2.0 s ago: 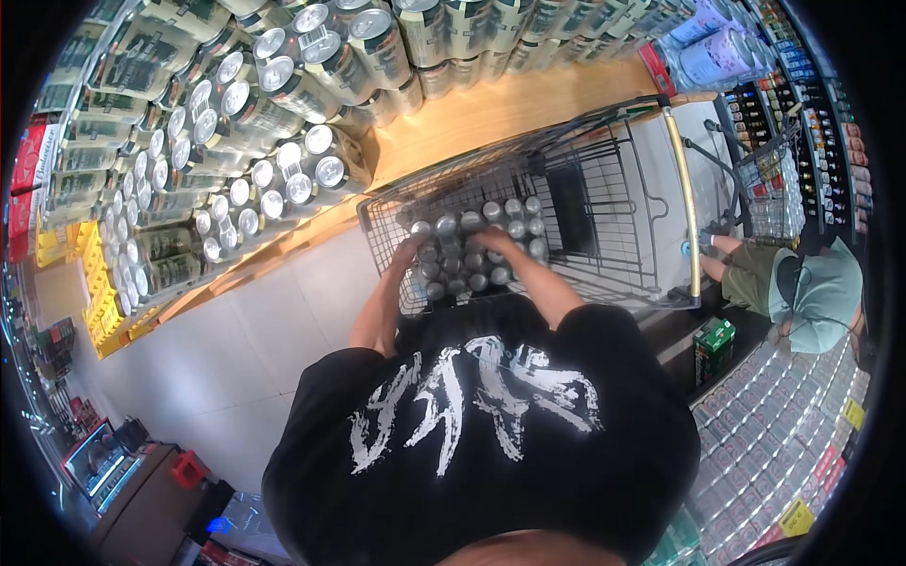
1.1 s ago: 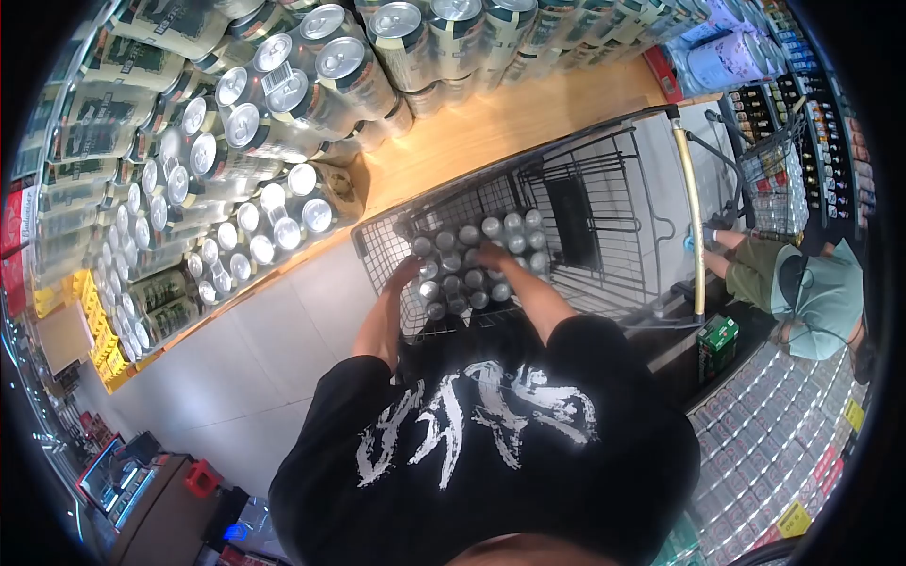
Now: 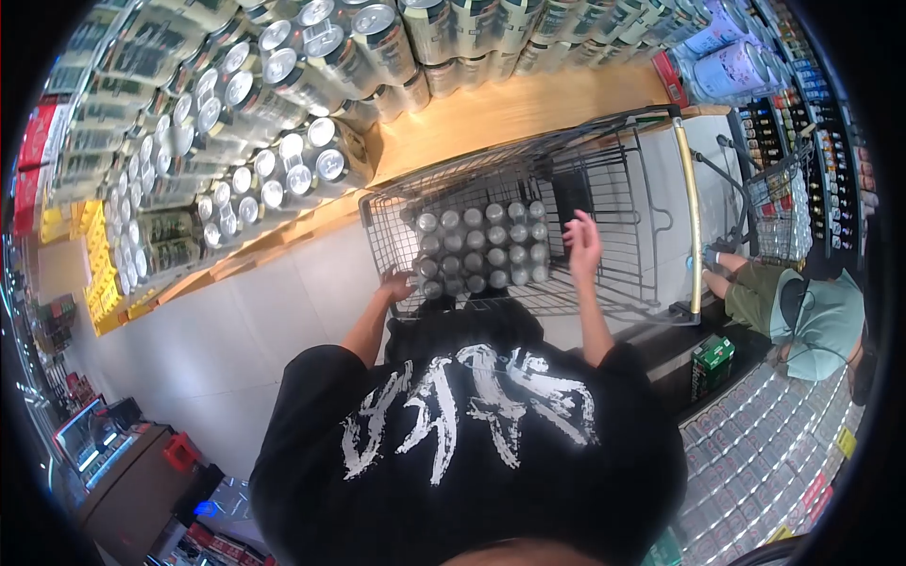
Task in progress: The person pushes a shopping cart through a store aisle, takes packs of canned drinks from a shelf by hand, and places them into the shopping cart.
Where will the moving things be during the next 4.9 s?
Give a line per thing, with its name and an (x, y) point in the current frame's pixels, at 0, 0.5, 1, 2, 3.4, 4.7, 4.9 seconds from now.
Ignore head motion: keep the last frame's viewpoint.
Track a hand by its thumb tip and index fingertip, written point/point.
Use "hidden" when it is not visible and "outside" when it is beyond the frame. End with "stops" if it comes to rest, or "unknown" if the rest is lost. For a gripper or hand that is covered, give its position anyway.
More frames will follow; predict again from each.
wire shopping cart: (527, 226) (529, 229) (530, 238) (483, 260) (445, 256) stops
left hand: (418, 289)/(415, 275) (430, 315)/(422, 309) (444, 333)/(429, 320) (395, 357)/(379, 343) (378, 356)/(355, 339) (365, 364)/(349, 339) (356, 363)/(348, 338)
right hand: (576, 223)/(577, 212) (695, 232)/(699, 232) (685, 251)/(692, 245) (646, 277)/(655, 272) (600, 282)/(620, 272) (582, 300)/(610, 291) (583, 298)/(608, 294)

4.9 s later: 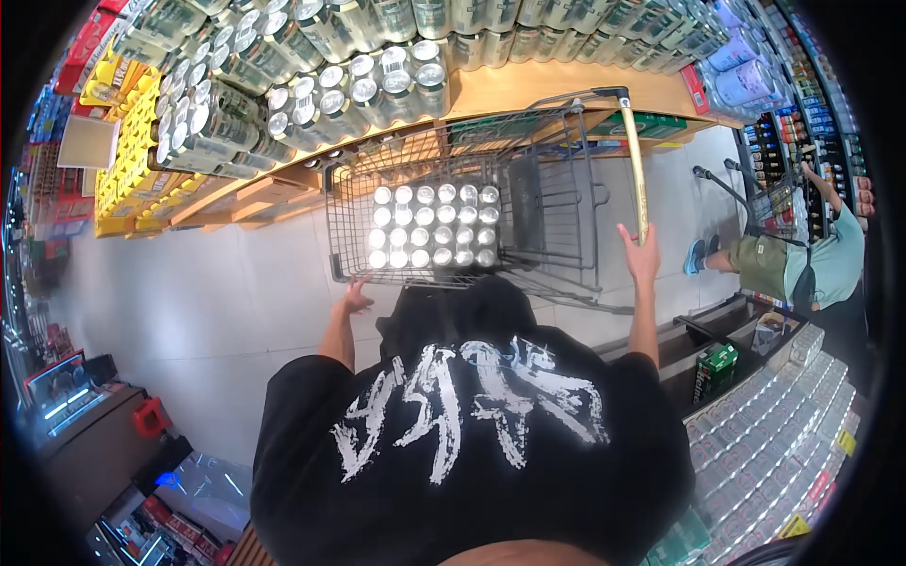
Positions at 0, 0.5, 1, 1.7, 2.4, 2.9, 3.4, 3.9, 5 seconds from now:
six-pack of silver-green cans: (401, 82) (401, 82) (401, 82) (397, 91) (423, 185) (459, 240) (472, 253) (394, 270) (394, 270)
left hand: (373, 304)/(368, 278) (359, 287)/(364, 278) (357, 273)/(360, 266) (352, 155)/(348, 142) (388, 208)/(373, 210) (431, 232)/(423, 239) (445, 253)/(437, 252) (397, 258)/(393, 253) (364, 277)/(360, 270)
right hand: (621, 227)/(641, 230) (599, 193)/(630, 182) (433, 49)/(435, 64) (422, 72)/(438, 88) (450, 201)/(456, 198) (487, 235)/(483, 239) (500, 246)/(497, 251) (611, 203)/(610, 195) (633, 238)/(645, 229)

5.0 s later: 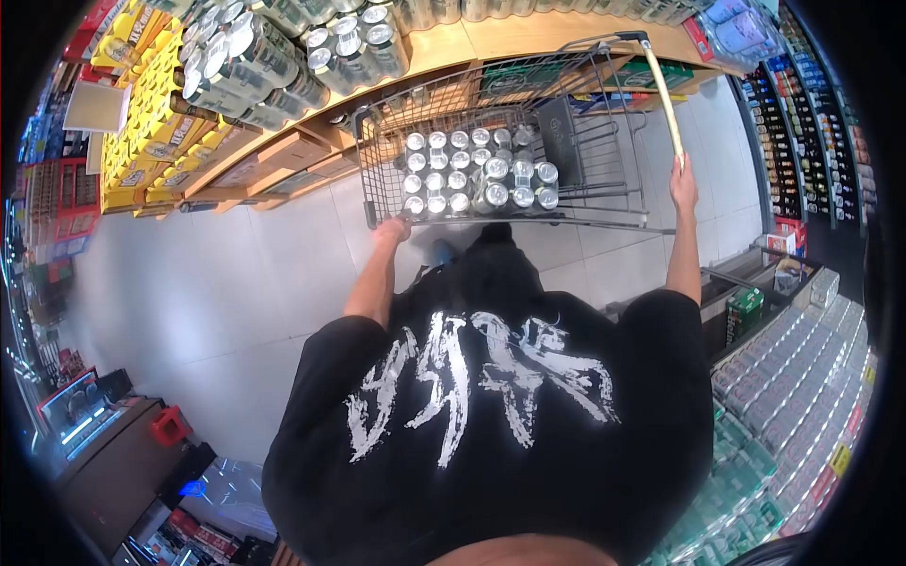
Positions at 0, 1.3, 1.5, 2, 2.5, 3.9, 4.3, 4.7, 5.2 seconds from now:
wire shopping cart: (510, 149) (450, 175) (443, 172) (438, 168) (440, 168) (417, 146) stops
six-pack of silver-green cans: (354, 51) (354, 51) (354, 51) (354, 51) (354, 51) (364, 83) (368, 104) (407, 142) (420, 158)
left hand: (410, 221)/(403, 217) (355, 263)/(337, 253) (364, 278)/(341, 266) (358, 280)/(342, 255) (353, 274)/(341, 254) (331, 92)/(327, 98) (333, 119)/(327, 130) (351, 124)/(371, 128) (385, 144)/(395, 158)
right hand: (676, 158)/(684, 152) (608, 167)/(613, 174) (600, 166)/(608, 172) (595, 165)/(602, 169) (510, 102)/(513, 85) (378, 79)/(393, 71) (387, 105)/(402, 94) (431, 131)/(444, 148) (438, 147)/(452, 162)

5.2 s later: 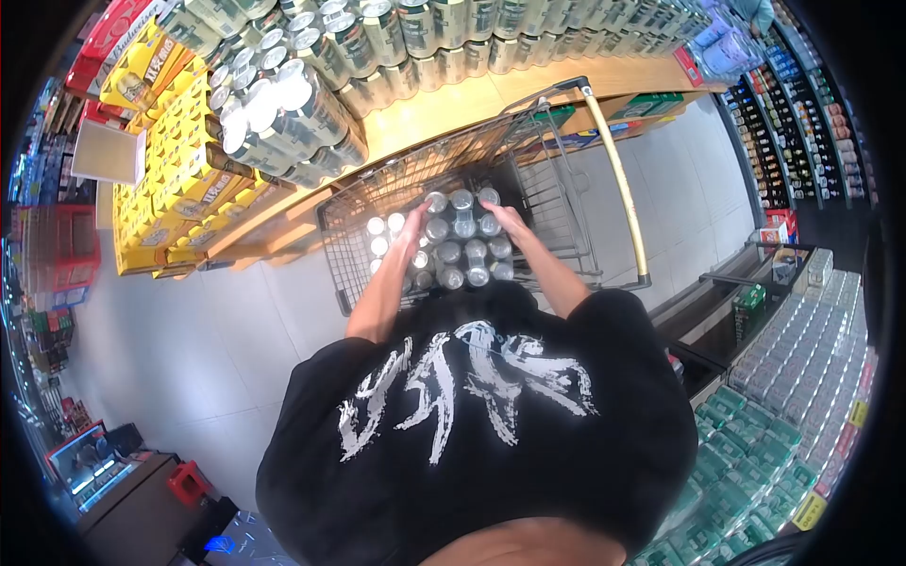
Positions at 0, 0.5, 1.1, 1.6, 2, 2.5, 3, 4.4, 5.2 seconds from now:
wire shopping cart: (478, 205) (478, 205) (478, 205) (455, 223) (454, 231) (458, 228) (449, 244) (378, 261) (378, 261)
left hand: (428, 202)/(434, 214) (436, 210)/(438, 214) (410, 249)/(408, 249) (386, 311)/(375, 315) (384, 311)/(378, 314) (384, 318)/(371, 314) (381, 349)/(366, 329) (287, 272)/(293, 269) (244, 130)/(242, 127)
right hand: (483, 204)/(491, 215) (486, 204)/(494, 215) (584, 175)/(591, 160) (635, 195)/(624, 216) (634, 195)/(624, 207) (622, 207)/(622, 209) (605, 213)/(612, 222) (368, 76)/(388, 78) (286, 76)/(296, 85)

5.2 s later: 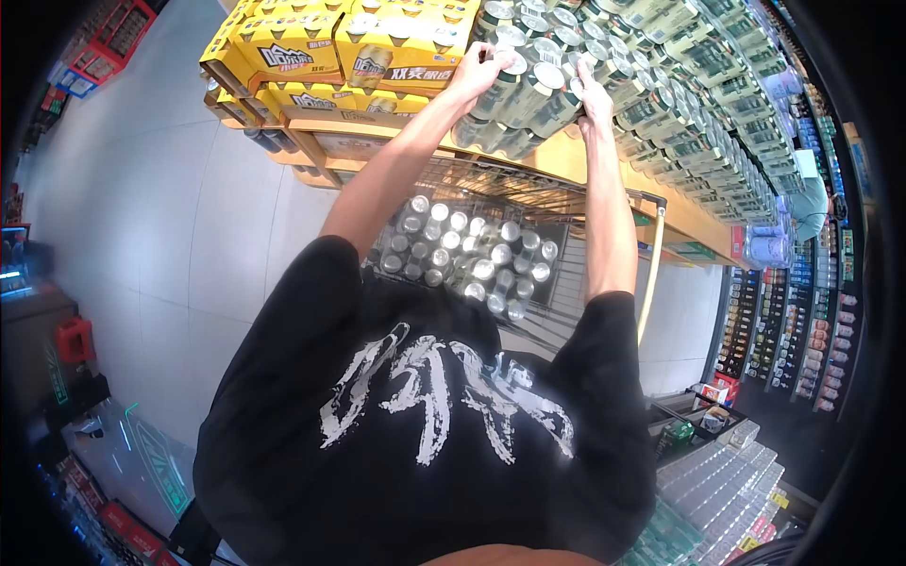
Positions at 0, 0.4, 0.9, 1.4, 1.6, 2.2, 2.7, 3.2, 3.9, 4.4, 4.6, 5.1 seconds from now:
six-pack of silver-green cans: (538, 82) (542, 115) (490, 183) (427, 238) (414, 256) (421, 264) (433, 262) stops
six-pack of silver-green cans: (498, 134) (498, 134) (498, 134) (498, 134) (498, 134) (498, 134) (498, 134) (498, 134) (498, 134) (508, 114) (509, 114) (511, 123)
left hand: (510, 61)/(498, 53) (498, 115)/(490, 96) (443, 193)/(436, 191) (397, 227)/(399, 228) (382, 247)/(382, 247) (393, 254)/(392, 259) (405, 255)/(403, 252) (393, 227)/(386, 232) (468, 113)/(459, 112) (481, 92)/(466, 104) (474, 88)/(478, 101) (476, 91)/(484, 100)
right hand: (580, 65)/(571, 75) (581, 119)/(583, 133) (520, 215)/(543, 226) (453, 244)/(461, 257) (435, 263)/(443, 278) (440, 285)/(448, 289) (479, 275)/(482, 266) (492, 240)/(493, 231) (531, 162)/(536, 159) (547, 98)/(543, 124) (554, 104)/(541, 123) (549, 124)/(545, 144)

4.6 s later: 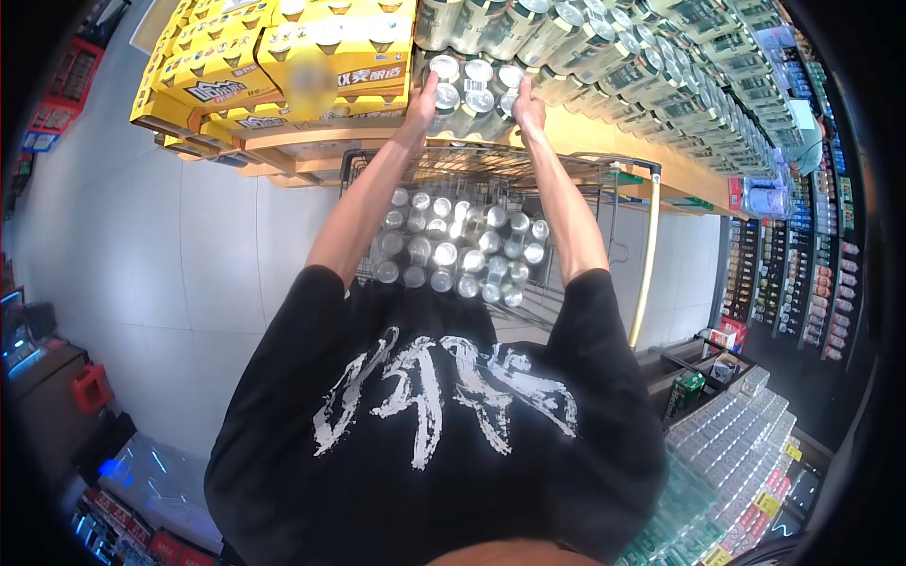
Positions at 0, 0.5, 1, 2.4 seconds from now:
six-pack of silver-green cans: (477, 93) (481, 107) (468, 182) (436, 216)
left hand: (432, 74)/(440, 85) (434, 80)/(446, 87) (437, 163)/(420, 177) (412, 206)/(403, 205)
right hand: (526, 78)/(515, 99) (524, 102)/(521, 125) (514, 173)/(504, 187) (514, 229)/(524, 222)

